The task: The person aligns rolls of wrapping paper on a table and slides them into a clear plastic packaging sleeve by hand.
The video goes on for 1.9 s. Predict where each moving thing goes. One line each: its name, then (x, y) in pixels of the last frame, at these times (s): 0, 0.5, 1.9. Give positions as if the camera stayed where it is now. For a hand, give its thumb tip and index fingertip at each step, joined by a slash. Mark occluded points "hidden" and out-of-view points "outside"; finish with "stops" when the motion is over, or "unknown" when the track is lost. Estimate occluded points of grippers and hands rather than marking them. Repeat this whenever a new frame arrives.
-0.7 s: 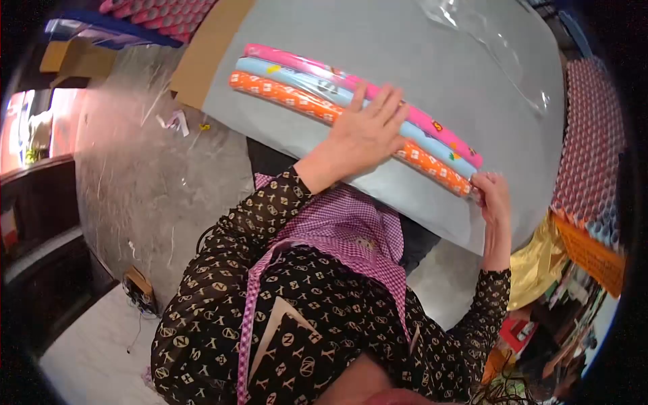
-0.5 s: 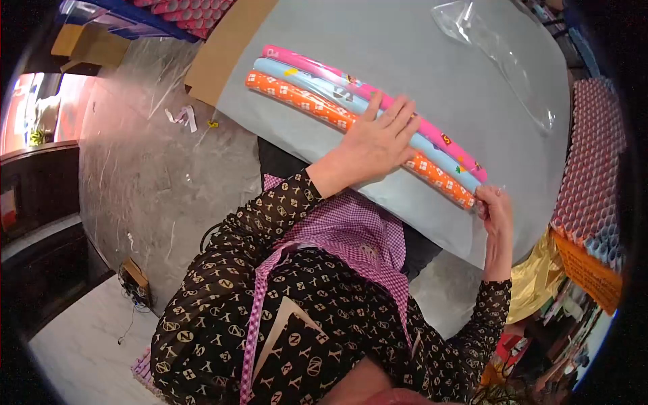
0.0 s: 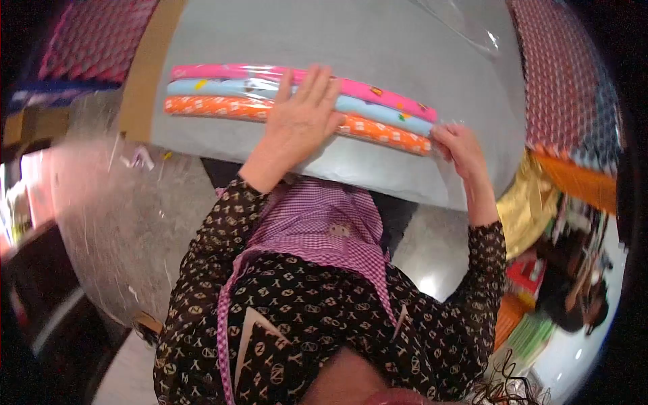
right hand: (433, 129)/(438, 142) (430, 114)/(430, 121) (425, 145)/(428, 148)

